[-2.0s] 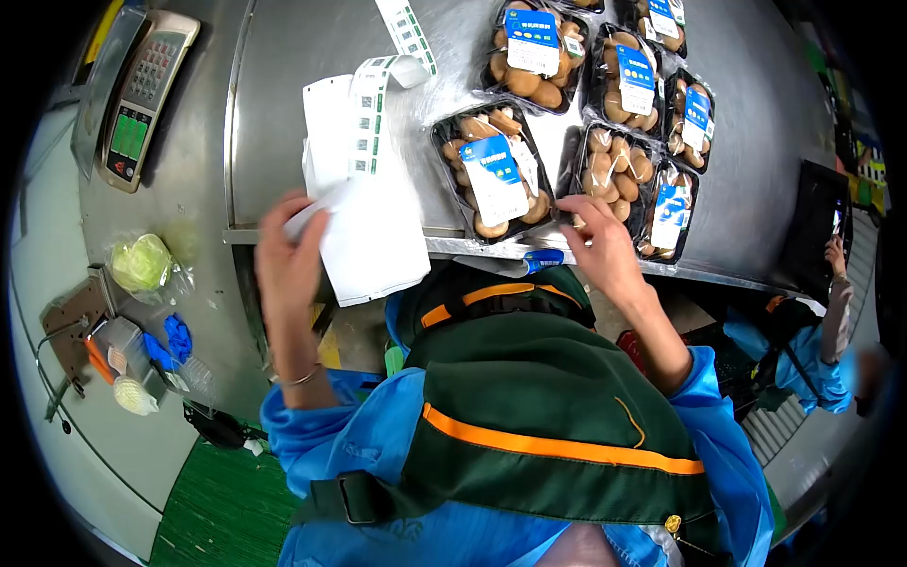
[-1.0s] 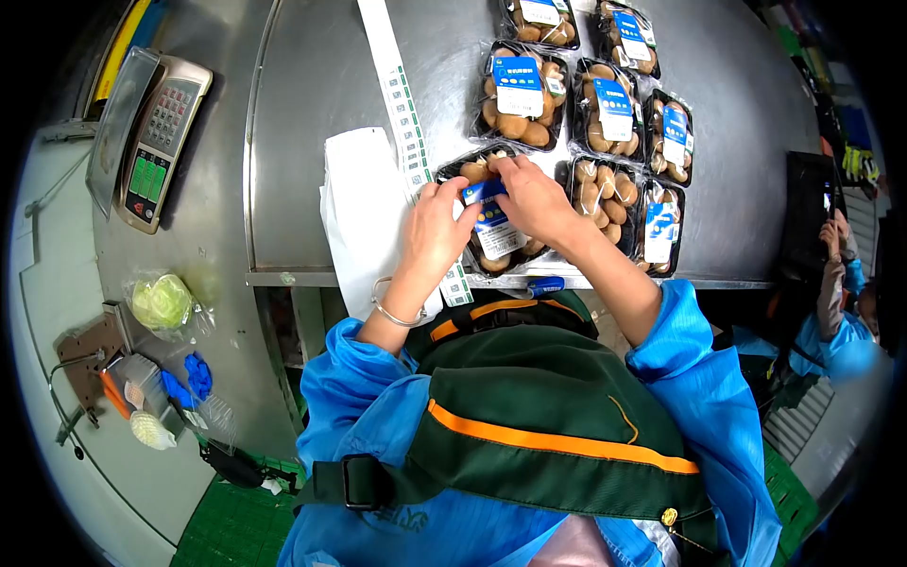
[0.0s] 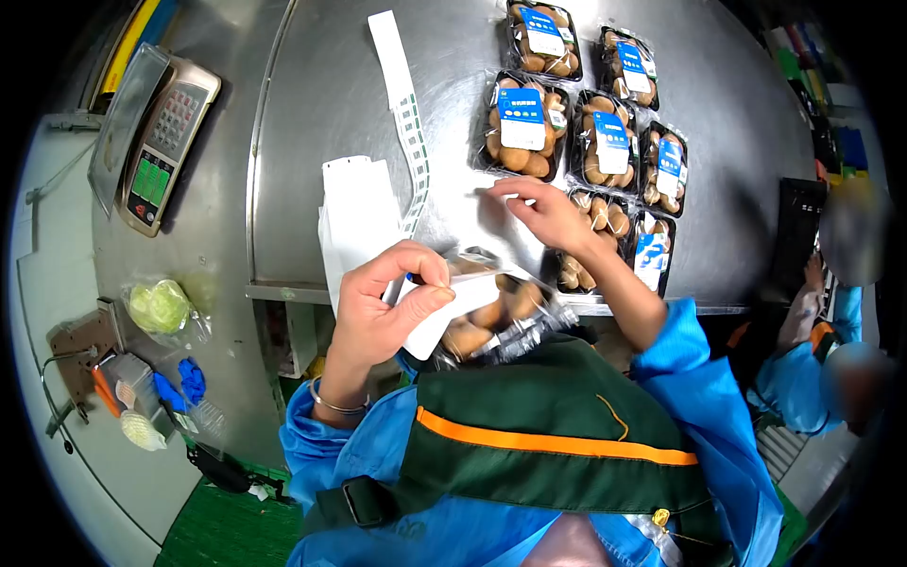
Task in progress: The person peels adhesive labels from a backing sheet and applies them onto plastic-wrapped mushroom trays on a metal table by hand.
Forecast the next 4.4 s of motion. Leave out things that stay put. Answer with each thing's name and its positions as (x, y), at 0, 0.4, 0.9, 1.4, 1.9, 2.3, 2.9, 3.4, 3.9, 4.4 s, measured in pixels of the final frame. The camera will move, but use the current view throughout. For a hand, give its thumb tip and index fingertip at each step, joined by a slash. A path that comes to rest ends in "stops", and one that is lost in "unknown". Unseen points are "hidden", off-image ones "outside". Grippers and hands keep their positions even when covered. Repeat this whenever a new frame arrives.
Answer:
wrapped mushroom tray: (496, 312) (419, 222) (527, 231) (355, 237) stops
blue and white product label: (446, 309) (513, 341) (557, 303) (650, 284) (601, 218) (557, 204) (565, 191) (589, 179) (568, 195) (577, 214)
wrapped mushroom tray: (605, 142) (605, 142) (605, 142) (605, 142) (605, 142) (605, 142) (598, 144) (624, 142) (609, 119) (609, 119)
small green and white sticker: hidden hidden hidden (641, 146) (641, 146) (641, 146) (631, 143) (662, 202) hidden hidden
left hand: (450, 295)/(440, 286) (539, 318)/(532, 317) (581, 284)/(579, 276) (666, 266)/(656, 258) (598, 177)/(601, 181) (573, 189)/(561, 168) (580, 173)/(566, 157) (597, 152)/(592, 149) (579, 174)/(569, 159) (585, 194)/(576, 177)
right hand: (510, 204)/(492, 192) (530, 273)/(524, 221) (572, 258)/(580, 206) (683, 232)/(651, 209) (599, 226)/(607, 219) (639, 201)/(662, 169) (629, 147)/(631, 142) (664, 206)/(663, 201) (662, 173)/(670, 167) (683, 174)/(688, 167)

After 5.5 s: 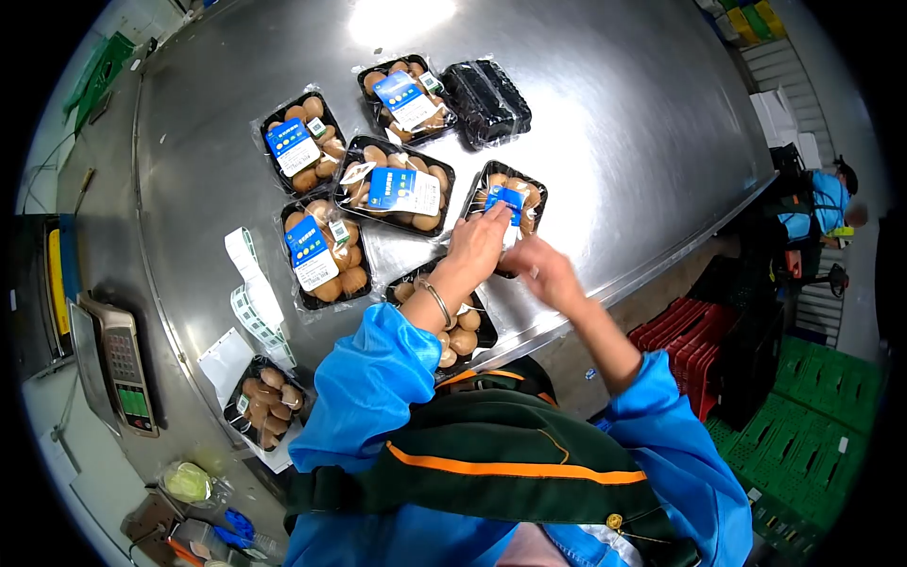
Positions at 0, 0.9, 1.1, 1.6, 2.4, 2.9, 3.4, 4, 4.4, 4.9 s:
blue and white product label: hidden (433, 283) (449, 245) (466, 208) (467, 210) (475, 218) (484, 210) (487, 196) (397, 275) (391, 318)
wrapped mushroom tray: (506, 210) (495, 220) (498, 219) (499, 220) (496, 222) (507, 239) (510, 262) (514, 243) (529, 235) (529, 235)
wrapped mushroom tray: (486, 102) (486, 102) (486, 102) (486, 102) (486, 102) (486, 102) (486, 102) (486, 102) (486, 102) (535, 90)
blue and white product label: (505, 208) (498, 216) (498, 215) (498, 217) (491, 220) (505, 237) (502, 261) (492, 436) hidden hidden
left hand: (488, 237)/(503, 210) (452, 266)/(456, 252) (471, 232)/(472, 219) (471, 215)/(467, 199) (472, 217)/(470, 200) (479, 226)/(479, 209) (491, 224)/(482, 211) (502, 205)/(486, 200) (394, 248)/(395, 228) (385, 298)/(392, 289)
right hand: (514, 268)/(510, 261) (510, 205)/(521, 196) (507, 197)/(522, 189) (514, 197)/(526, 193) (508, 202)/(512, 197) (519, 219)/(520, 199) (524, 243)/(531, 239) (555, 434)/(561, 429) (456, 258)/(473, 203) (557, 115)/(561, 110)

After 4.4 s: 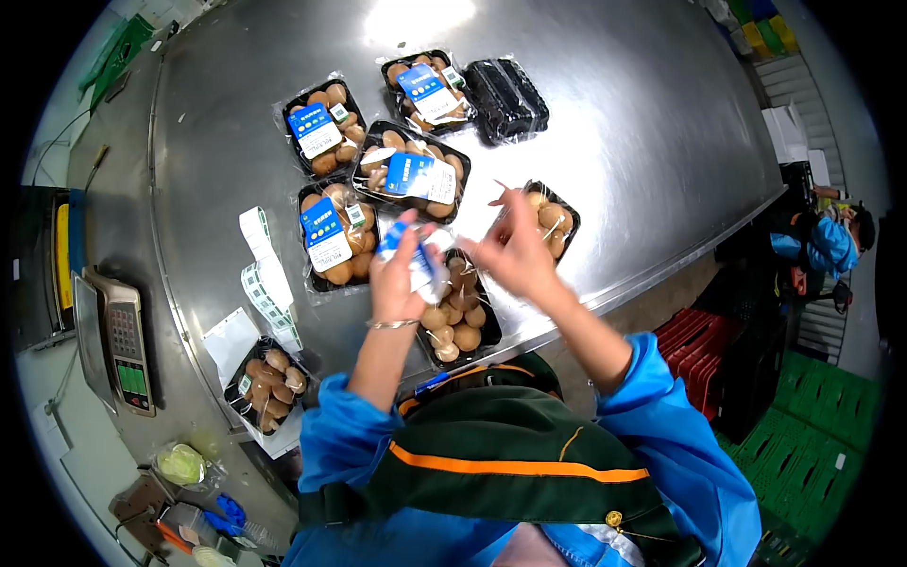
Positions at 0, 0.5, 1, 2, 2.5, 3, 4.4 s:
blue and white product label: (411, 258) (403, 300) (385, 318) (482, 271) (481, 272) (473, 269) (450, 256)
wrapped mushroom tray: (506, 98) (554, 88) (511, 256) (496, 283) (494, 280) (482, 301) (497, 294)
blue and white product label: hidden (556, 86) (529, 263) (514, 281) (514, 283) (492, 305) (508, 299)
left hand: (410, 230)/(412, 213) (399, 279)/(406, 271) (420, 318)/(411, 315) (485, 273)/(495, 245) (484, 275)/(493, 244) (463, 272)/(473, 238) (468, 263)/(458, 239)
right hand: (471, 243)/(489, 191) (572, 114)/(576, 110) (551, 298)/(523, 298) (526, 256)/(523, 242) (524, 249)/(528, 241) (521, 305)/(527, 298) (501, 353)/(517, 323)

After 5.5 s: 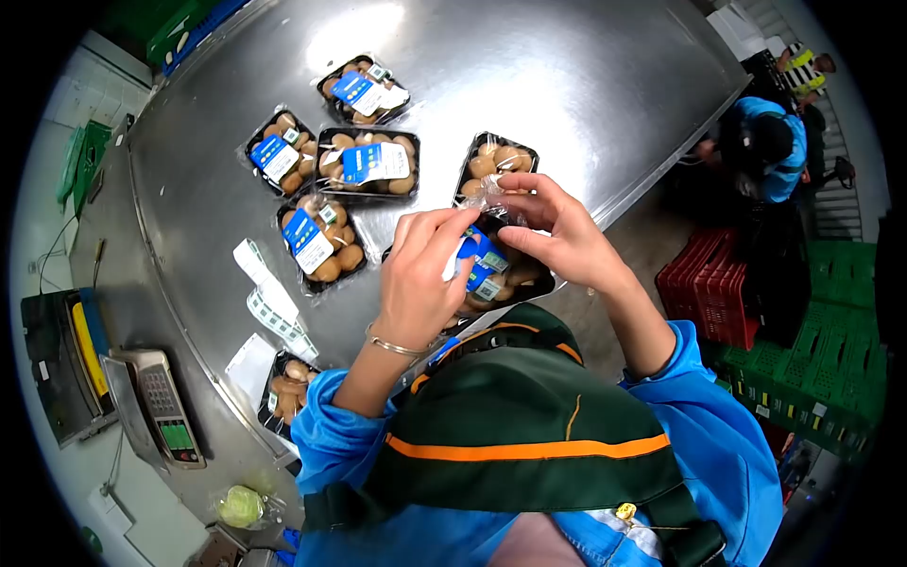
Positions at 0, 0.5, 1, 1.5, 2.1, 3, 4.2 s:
blue and white product label: (461, 252) (442, 260) (453, 292) (460, 258) (449, 273) (433, 260) (455, 270)
wrapped mushroom tray: (499, 265) (479, 276) (481, 274) (481, 278) (489, 274) (485, 275) (494, 276)
blue and white product label: (486, 262) (469, 274) (473, 252) (477, 268) (480, 259) (475, 260) (501, 260)
left hand: (469, 244)/(475, 216) (454, 254)/(452, 238) (456, 291)/(467, 272) (464, 253)/(467, 237) (459, 270)/(459, 255) (448, 253)/(443, 234) (469, 272)/(458, 250)
right hand: (506, 237)/(501, 180) (484, 248)/(480, 218) (484, 204)/(487, 210) (482, 218)/(495, 226) (495, 207)/(511, 222) (495, 205)/(503, 216) (483, 225)/(476, 213)

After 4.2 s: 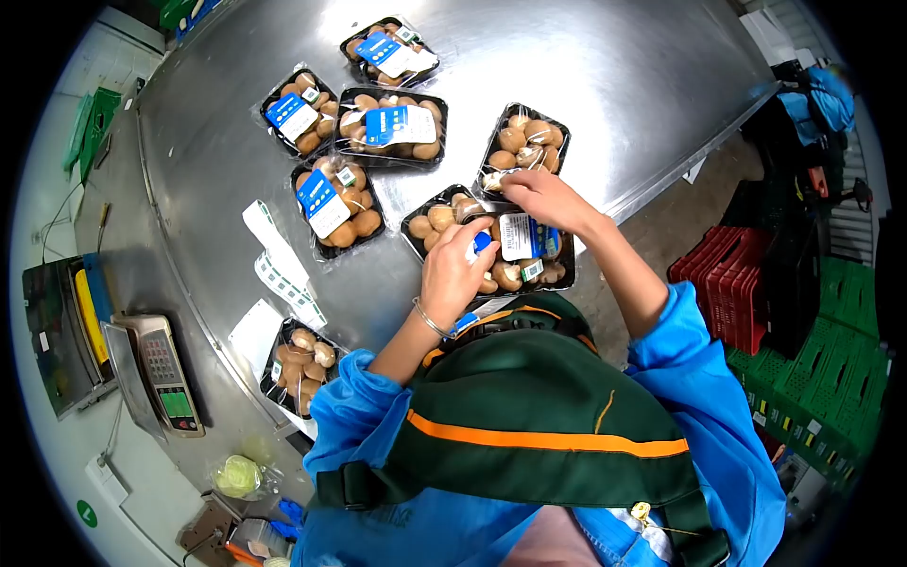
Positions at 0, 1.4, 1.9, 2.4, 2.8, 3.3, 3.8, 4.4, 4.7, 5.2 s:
blue and white product label: (480, 244) (476, 247) (473, 252) (468, 259) (472, 264) (443, 266) (452, 275) (463, 282) (425, 274) (461, 264)
wrapped mushroom tray: (520, 252) (478, 258) (468, 260) (468, 263) (474, 266) (485, 267) (481, 272) (453, 272) (462, 247) (448, 263)
blue and white product label: (529, 237) (497, 272) (486, 274) (487, 280) (490, 284) (482, 292) (480, 293) (477, 294) (476, 261) (471, 283)
left hand: (495, 246)/(486, 222) (484, 246)/(483, 232) (473, 256)/(476, 232) (483, 253)/(476, 236) (470, 264)/(482, 243) (463, 268)/(457, 258) (448, 274)/(454, 258) (446, 294)/(468, 264) (446, 269)/(438, 257) (450, 266)/(465, 239)
right hand: (513, 198)/(504, 186) (491, 199)/(496, 214) (486, 205)/(489, 222) (498, 226)/(496, 234) (494, 233)/(496, 243) (479, 243)/(482, 239) (476, 244)/(483, 238) (477, 240)/(481, 234) (508, 214)/(507, 218) (491, 218)/(484, 230)

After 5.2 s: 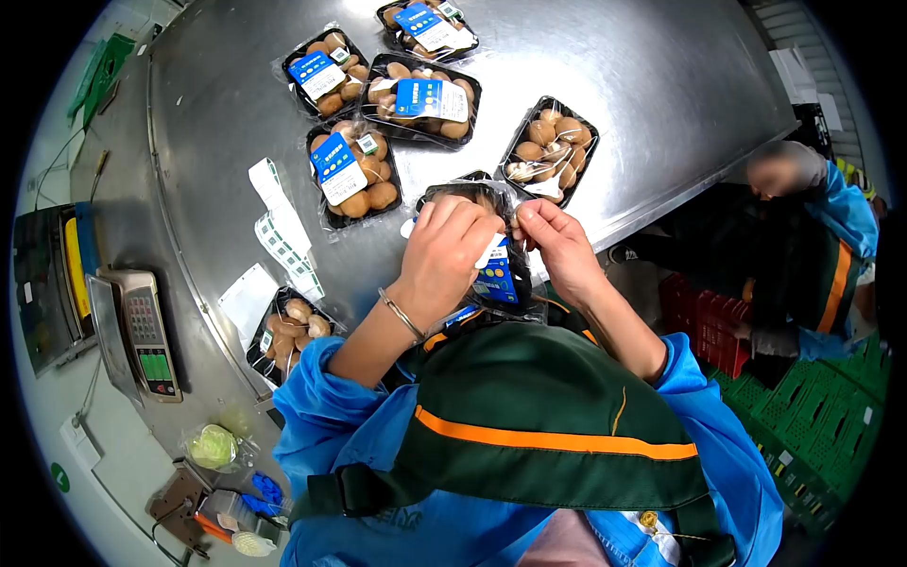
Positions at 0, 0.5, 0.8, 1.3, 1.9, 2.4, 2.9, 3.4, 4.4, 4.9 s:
blue and white product label: (489, 251) (464, 303) (486, 236) (501, 281) (402, 259) (417, 277) (490, 214) (496, 211) (490, 212) (517, 201)
wrapped mushroom tray: (479, 248) (499, 228) (485, 238) (487, 220) (537, 193) (537, 193) (538, 187) stops
blue and white product label: (496, 272) (518, 242) (497, 255) (525, 256) (476, 266) (454, 283) hidden hidden hidden hidden
left hand: (476, 252)/(499, 226) (457, 296)/(472, 277) (477, 237)/(504, 209) (491, 276)/(506, 267) (441, 258)/(438, 240) (429, 256)/(431, 226) (508, 226)/(494, 188) (512, 224)/(496, 190) (514, 221)/(489, 185) (514, 203)/(510, 197)
right hand: (525, 208)/(514, 219) (545, 190)/(542, 198) (526, 193)/(521, 203) (540, 171)/(541, 181) (479, 270)/(478, 242) (448, 289)/(454, 239) (523, 203)/(533, 186) (537, 210)/(540, 188) (541, 196)/(546, 185) (543, 206)/(547, 199)

